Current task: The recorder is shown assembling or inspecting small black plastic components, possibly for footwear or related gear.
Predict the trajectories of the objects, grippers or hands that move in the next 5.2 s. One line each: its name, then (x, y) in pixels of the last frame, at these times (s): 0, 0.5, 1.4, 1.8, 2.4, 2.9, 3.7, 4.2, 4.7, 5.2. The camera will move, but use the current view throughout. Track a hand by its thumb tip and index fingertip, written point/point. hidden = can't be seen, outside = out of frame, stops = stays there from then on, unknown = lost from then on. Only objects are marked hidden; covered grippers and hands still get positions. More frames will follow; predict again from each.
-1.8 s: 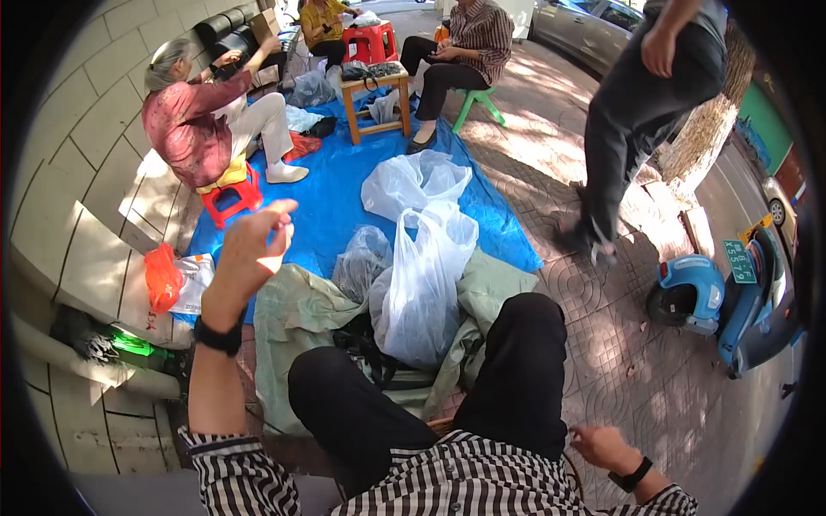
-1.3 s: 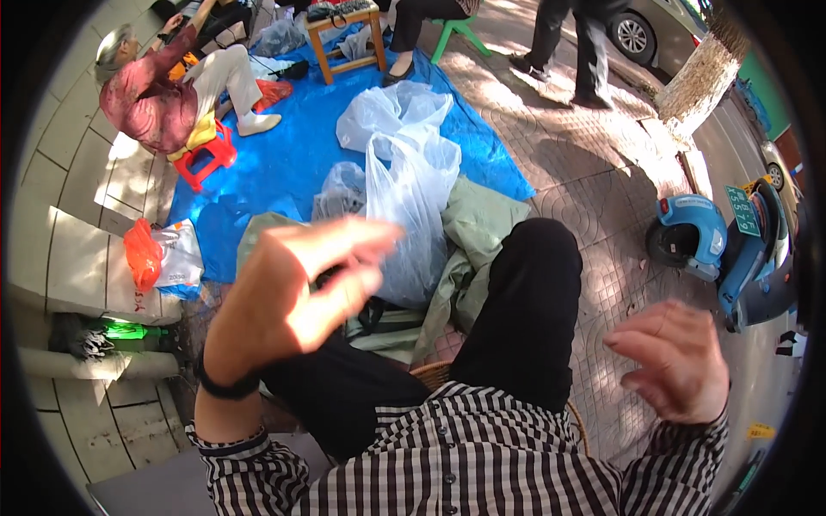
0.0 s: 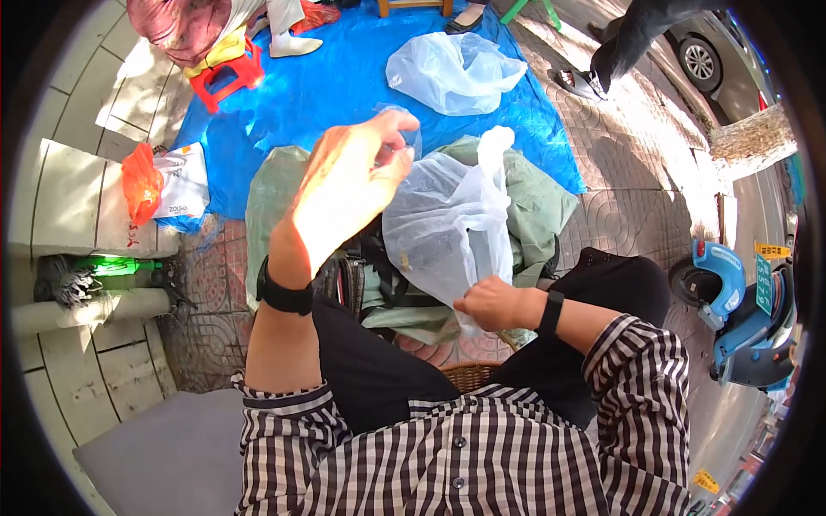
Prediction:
large translucent white plastic bag: (447, 230) (450, 232) (463, 235) (464, 228) (451, 212) (470, 234) (467, 223) (486, 225) (466, 224) (466, 224)
black strap: hidden hidden hidden hidden (476, 218) (499, 252) (403, 278) (420, 224) (382, 197) (295, 231)
black strap: hidden hidden hidden hidden hidden hidden hidden hidden (445, 283) (370, 203)
left hand: (405, 155)/(412, 128) (326, 149)/(340, 105) (350, 287)/(351, 272) (353, 294)/(357, 272) (290, 245)/(296, 229) (468, 254)/(464, 204) (425, 255)/(441, 240) (432, 185)/(461, 174) (411, 198)/(420, 192) (335, 238)/(342, 203)
right hand: (475, 309)/(469, 302) (475, 244)/(471, 241) (448, 248)/(448, 239) (464, 239)/(461, 230) (495, 190)/(490, 187) (526, 198)/(523, 202) (472, 275)/(468, 273) (476, 267)/(478, 268) (483, 270)/(490, 270) (401, 216)/(393, 193)

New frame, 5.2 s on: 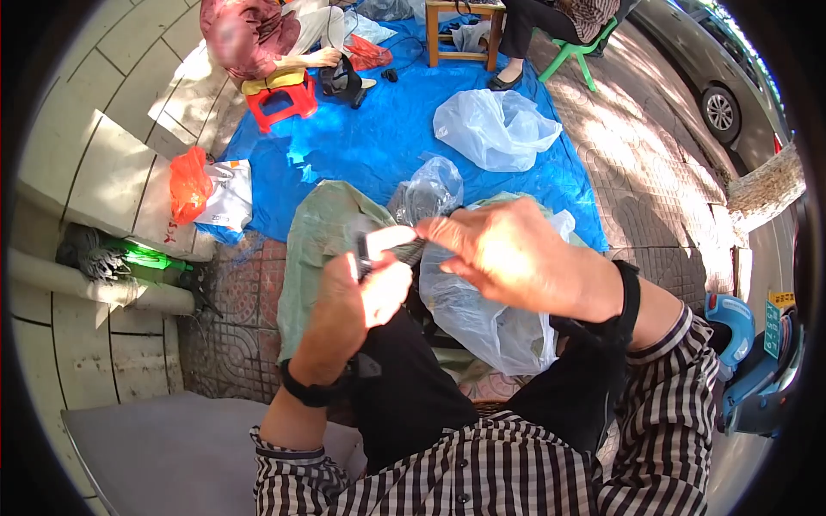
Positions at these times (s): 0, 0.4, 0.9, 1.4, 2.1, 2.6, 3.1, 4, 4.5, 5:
black strap: (363, 258) (358, 219) (439, 199) hidden hidden hidden hidden hidden (325, 237) (334, 182)
black strap: (416, 245) (370, 186) (465, 196) (393, 203) (359, 202) (326, 236) (363, 218) (371, 223) (339, 174) (340, 153)
left hand: (398, 268)/(405, 240) (374, 205)/(376, 206) (450, 203)/(451, 200) (389, 207)/(387, 202) (352, 215)/(354, 210) (328, 251)/(331, 247) (363, 229)/(358, 233) (358, 243)/(359, 241) (359, 233)/(369, 221) (353, 172)/(363, 166)
right hand: (455, 257)/(451, 237) (572, 290)/(568, 273) (588, 291)/(586, 285) (665, 274)/(663, 268) unknown

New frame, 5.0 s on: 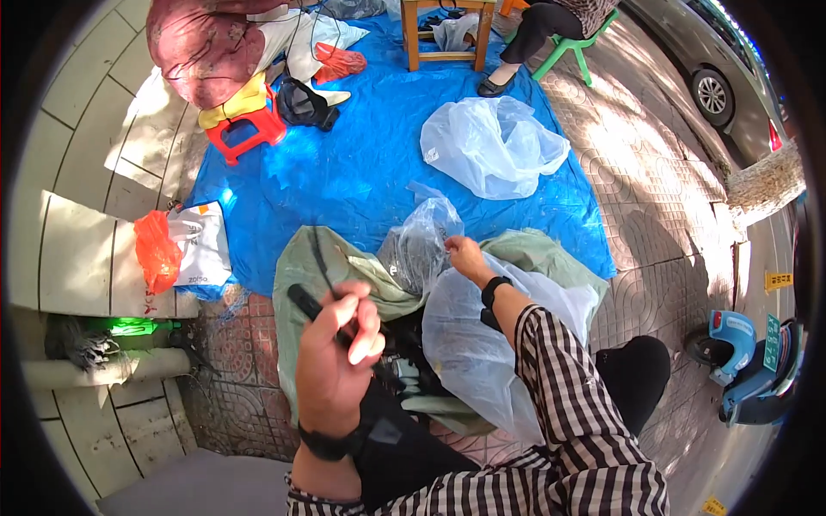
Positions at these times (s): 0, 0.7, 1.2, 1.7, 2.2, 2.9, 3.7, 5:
black strap: (325, 320) (335, 307) (335, 309) (382, 293) (454, 278) (510, 340) (525, 344) (553, 373)
black strap: (325, 273) (334, 255) (339, 257) (389, 247) (477, 244) (547, 294) (561, 306) (595, 340)
small metal buckle: hidden hidden (440, 253) (461, 232) (498, 270) (556, 333) (566, 336) (589, 364)
left hand: (347, 302)/(358, 289) (363, 301)/(375, 291) (373, 303)/(385, 291) (413, 276)/(426, 267) (490, 276)/(483, 268) (553, 334)/(546, 334) (563, 341)/(560, 337) (585, 366)/(583, 375)
right hand: (449, 248)/(444, 247) (426, 274)/(424, 268) (444, 246)/(444, 247) (466, 230)/(461, 229) (504, 268)/(491, 264) (572, 331)/(563, 334) (576, 335)/(568, 339) (592, 372)/(592, 366)

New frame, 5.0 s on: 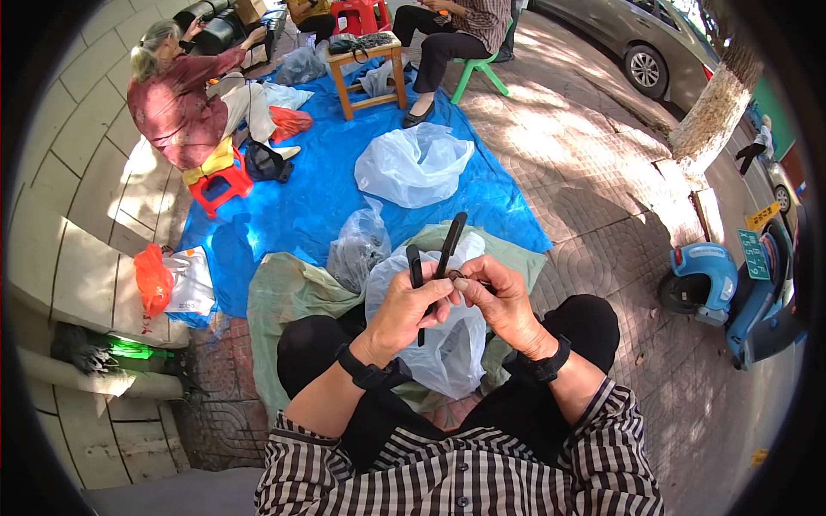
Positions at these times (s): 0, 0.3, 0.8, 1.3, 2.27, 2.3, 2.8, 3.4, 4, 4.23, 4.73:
black strap: (417, 286) (415, 293) (407, 293) (410, 291) (415, 296) (414, 297) (417, 301) (427, 310) (427, 308) (425, 310) (428, 296)
black strap: (448, 252) (449, 260) (438, 256) (449, 270) (460, 277) (459, 277) (460, 283) (469, 296) stops
small metal buckle: (453, 276) (451, 279) (448, 285) (466, 274) (485, 248) (485, 248) (487, 250) (492, 265) (474, 289) (472, 290) (468, 297)
left hand: (447, 276)/(454, 289) (446, 279)/(448, 299) (439, 288)/(441, 300) (436, 280)/(450, 289) (444, 287)/(454, 291) (444, 287)/(454, 291) (448, 290)/(459, 297) (458, 300)/(468, 307) (458, 294)/(469, 302) (460, 294)/(470, 302) (463, 299)/(476, 305)
right hand: (459, 283)/(458, 278) (472, 300)/(467, 293) (464, 302)/(459, 278) (471, 283)/(464, 268) (497, 243)/(480, 244) (497, 243)/(480, 244) (498, 247)/(481, 246) (497, 268)/(486, 264) (482, 290)/(473, 285) (480, 296)/(468, 289) (477, 296)/(470, 294)

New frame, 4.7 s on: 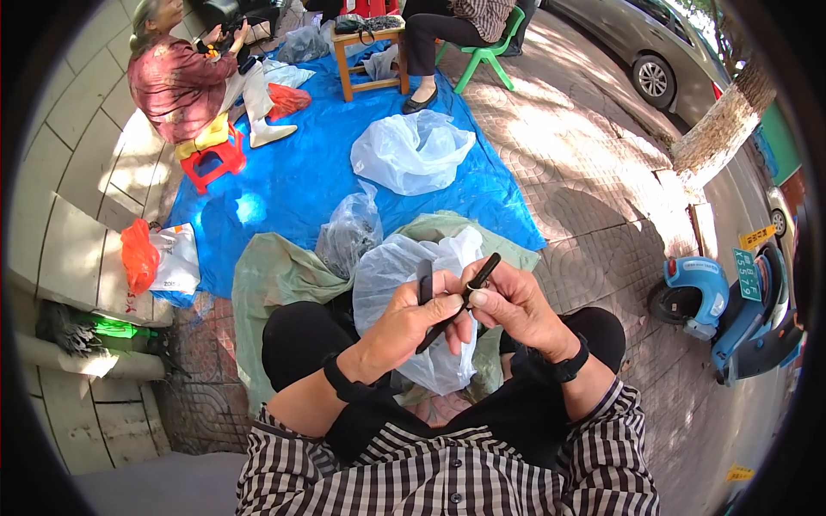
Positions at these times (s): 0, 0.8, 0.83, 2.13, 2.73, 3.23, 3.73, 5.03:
black strap: (425, 290) (403, 285) (401, 286) (392, 289) (334, 318) (347, 355) (363, 337) (370, 340)
black strap: (465, 298) (455, 287) (455, 289) (450, 312) (423, 330) (456, 323) (455, 354) (454, 356)
small metal buckle: (467, 295) (465, 287) (465, 289) (450, 312) (436, 330) (429, 364) (448, 357) (455, 358)
left hand: (462, 296)/(474, 303) (440, 282)/(443, 302) (440, 282)/(444, 303) (444, 296)/(425, 317) (391, 320)/(394, 338) (403, 355)/(400, 365) (421, 353)/(410, 381) (440, 359)/(409, 380)
right hand: (477, 295)/(469, 291) (462, 304)/(460, 280) (461, 305)/(460, 279) (447, 328)/(445, 297) (421, 347)/(417, 312) (421, 371)/(422, 336) (440, 371)/(446, 336) (438, 365)/(443, 345)

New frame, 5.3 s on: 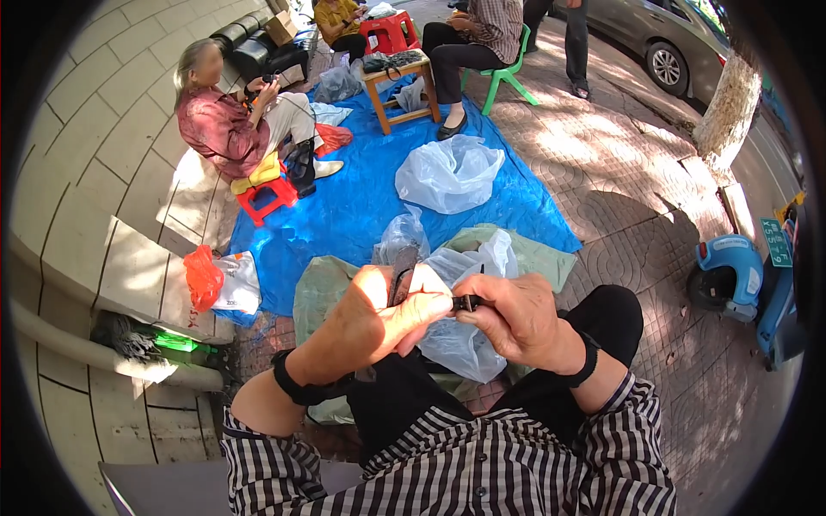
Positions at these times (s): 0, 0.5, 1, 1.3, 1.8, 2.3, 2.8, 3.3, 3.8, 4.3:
black strap: (400, 281) (403, 281) (397, 286) (406, 290) (413, 287) (401, 292) (403, 282) (410, 277) (423, 272) (427, 289)
black strap: (465, 302) (458, 304) (458, 310) (465, 313) (467, 310) (460, 320) (461, 314) (470, 306) (478, 299) (470, 309)
left hand: (448, 300)/(441, 318) (443, 304)/(434, 313) (442, 309)/(438, 325) (452, 312)/(448, 322) (453, 314)/(446, 323) (443, 320)/(437, 334) (443, 305)/(434, 327) (456, 302)/(442, 320) (462, 298)/(451, 314) (457, 315)/(445, 319)
right hand: (460, 316)/(464, 298) (455, 317)/(455, 295) (458, 326)/(456, 299) (464, 326)/(470, 303) (470, 324)/(465, 300) (457, 332)/(456, 305) (460, 329)/(462, 303) (466, 318)/(468, 291) (480, 311)/(478, 284) (471, 321)/(472, 298)

